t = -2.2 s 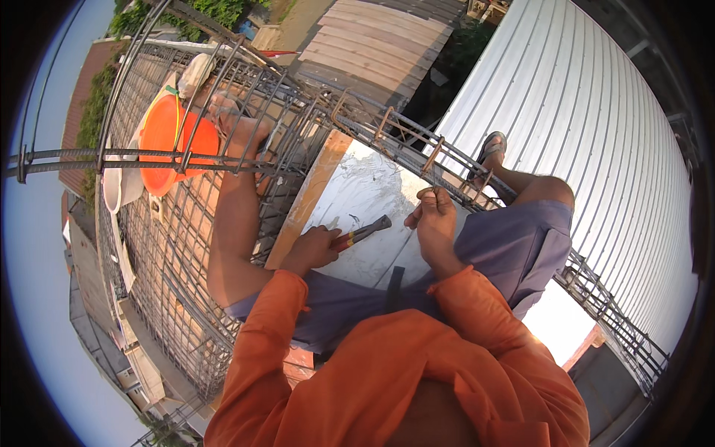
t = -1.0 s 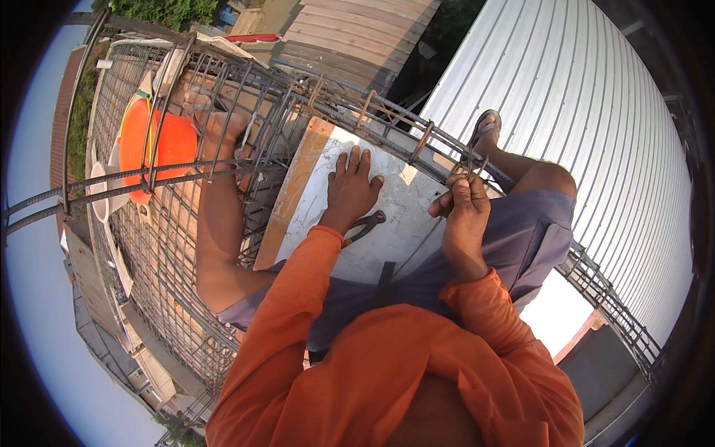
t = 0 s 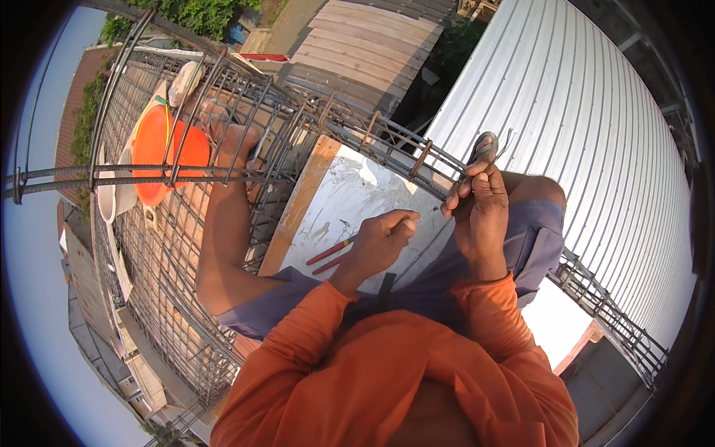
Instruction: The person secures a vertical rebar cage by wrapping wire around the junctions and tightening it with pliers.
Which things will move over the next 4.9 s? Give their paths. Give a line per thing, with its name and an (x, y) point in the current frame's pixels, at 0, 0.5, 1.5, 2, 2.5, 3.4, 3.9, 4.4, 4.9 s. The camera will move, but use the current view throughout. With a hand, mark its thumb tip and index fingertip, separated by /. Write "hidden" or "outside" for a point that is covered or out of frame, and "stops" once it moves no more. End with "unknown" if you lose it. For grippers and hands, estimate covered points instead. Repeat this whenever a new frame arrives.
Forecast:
thin tie wire strands: (469, 179) (616, 67) (384, 110) (384, 105) (445, 68) (402, 100) (408, 96) (416, 60) (429, 59)
left hand: (411, 223)/(416, 220) (368, 115)/(363, 116) (378, 135)/(370, 143) (381, 132)/(371, 138) (368, 103)/(367, 111) (387, 137)/(390, 134) (387, 143)/(387, 137) (387, 155)/(391, 158) (394, 132)/(388, 135)

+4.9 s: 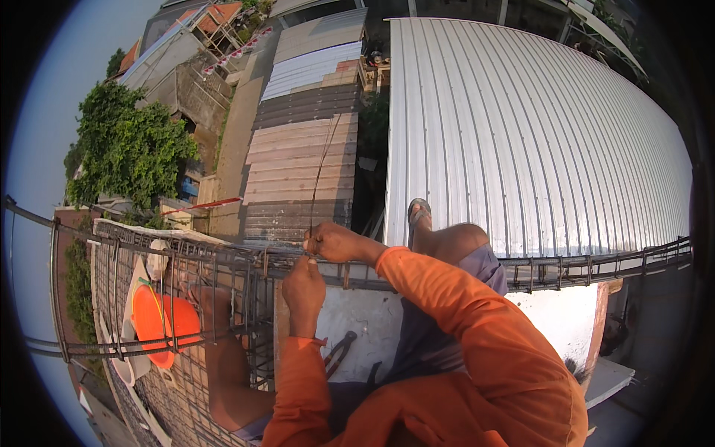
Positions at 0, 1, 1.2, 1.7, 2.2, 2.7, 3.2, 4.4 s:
thin tie wire strands: (316, 190) (325, 185) (317, 188) (317, 193) (316, 193) (318, 211) (314, 218) (319, 219)
right hand: (305, 245)/(317, 249) (309, 222)/(309, 236) (311, 229)/(312, 239) (307, 229)/(301, 237) (305, 231)/(300, 240) (305, 239)/(314, 246) (302, 240)/(312, 250) (315, 238)/(324, 246)

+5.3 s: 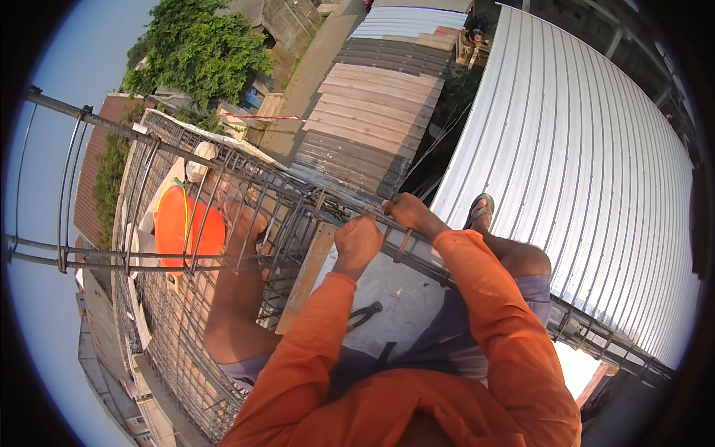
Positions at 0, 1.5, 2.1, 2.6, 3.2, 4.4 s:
thin tie wire strands: (411, 173) (405, 173) (411, 187) (373, 161) (383, 172) (371, 150)
left hand: (371, 226)/(370, 223) (358, 236)/(355, 235) (351, 236)/(349, 235) (354, 193)/(351, 192) (359, 204)/(361, 201) (350, 222)/(357, 219)
right hand: (385, 206)/(389, 207) (372, 205)/(379, 210) (371, 205)/(369, 206) (371, 209)/(369, 209) (376, 207)/(375, 205) (371, 207)/(368, 206)

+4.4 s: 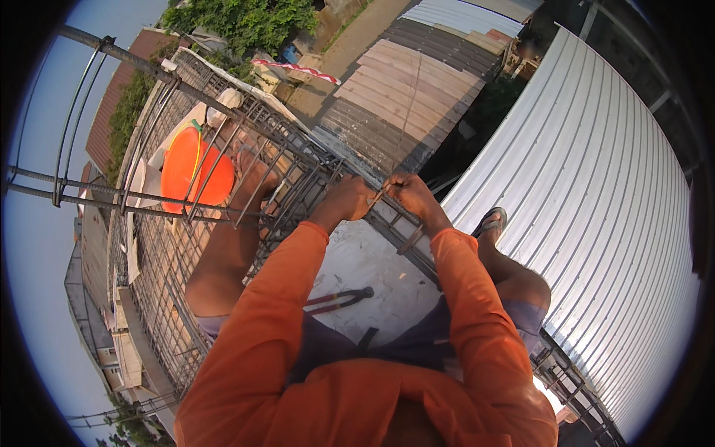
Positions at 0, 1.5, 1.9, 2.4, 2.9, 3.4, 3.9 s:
thin tie wire strands: (402, 134) (396, 133) (382, 116) (374, 182) (375, 158) (412, 123) (366, 180)
left hand: (364, 201)/(371, 199) (380, 171)/(377, 159) (389, 134)/(389, 145) (348, 154)/(349, 169) (379, 200)/(384, 216) (405, 151)/(396, 161) (358, 152)/(347, 158)
right hand: (389, 191)/(386, 189) (387, 194)/(383, 189) (379, 193)/(392, 188) (391, 188)/(397, 185) (385, 186)/(386, 185) (388, 188)/(384, 187) (376, 185)/(380, 184)

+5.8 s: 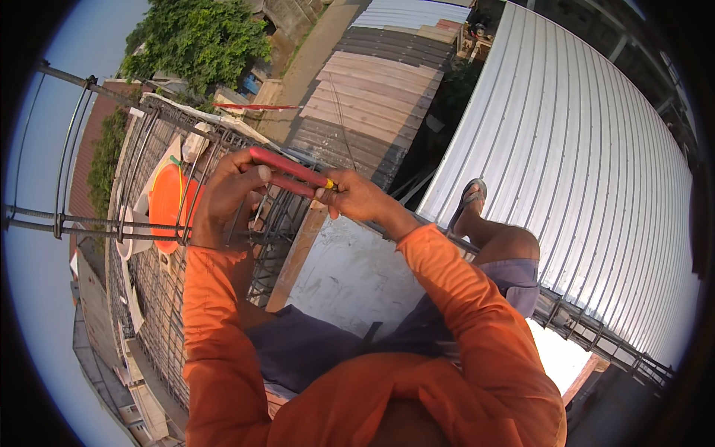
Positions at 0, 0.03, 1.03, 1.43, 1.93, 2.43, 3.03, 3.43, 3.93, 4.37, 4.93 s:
red-handled pliers: (313, 182) (313, 181) (345, 156) (346, 154) (350, 137) (353, 136) (359, 137) stops
thin tie wire strands: (344, 134) (344, 134) (342, 134) (342, 134) (344, 126) (334, 79) (348, 70) (346, 67) (352, 67) (366, 69) (354, 68)
left hand: (271, 169)/(277, 174) (270, 158)/(278, 163) (279, 116)/(285, 135) (299, 108)/(303, 126) (336, 84)/(332, 101) (328, 118)/(301, 111) (368, 96)/(351, 85) (375, 99)/(345, 89) (371, 102)/(360, 94) (369, 108)/(368, 86) (376, 95)/(382, 85)
right hand: (318, 199)/(317, 197) (318, 196)/(316, 196) (354, 151)/(357, 140) (347, 159)/(360, 139) (332, 158)/(353, 127) (341, 157)/(353, 133) (344, 156)/(344, 135) (341, 142)/(343, 133) (346, 141)/(342, 130) (343, 144)/(350, 128) (347, 153)/(347, 146)

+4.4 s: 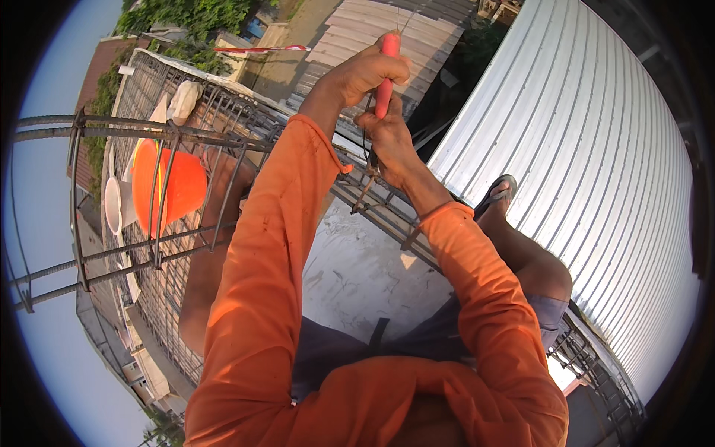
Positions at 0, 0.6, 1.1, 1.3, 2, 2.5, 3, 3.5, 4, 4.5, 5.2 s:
red-handled pliers: (381, 112) (387, 115) (389, 111) (395, 111) (401, 111) (414, 127) (440, 155) (439, 183) (413, 104) (353, 88) (357, 136)
thin tie wire strands: (400, 22) (385, 20) (398, 20) (411, 41) (426, 28) (493, 84) (519, 142) (512, 194) (450, 53) (329, 34) (336, 58)
left hand: (401, 76)/(399, 45) (422, 67)/(425, 49) (422, 59)/(417, 58) (421, 73)/(418, 74) (425, 63)/(415, 65) (485, 103)/(480, 82) (486, 160)/(491, 156) (481, 194)/(488, 185) (431, 89)/(430, 77) (356, 66)/(329, 58) (382, 111)/(387, 102)
right hand: (360, 120)/(370, 97) (365, 137)/(366, 125) (369, 121)/(374, 103) (374, 117)/(379, 111) (377, 107)/(380, 104) (383, 129)/(386, 123) (399, 163)/(403, 138) (381, 169)/(396, 152) (355, 155)/(363, 138) (339, 129)/(346, 117) (351, 161)/(347, 133)

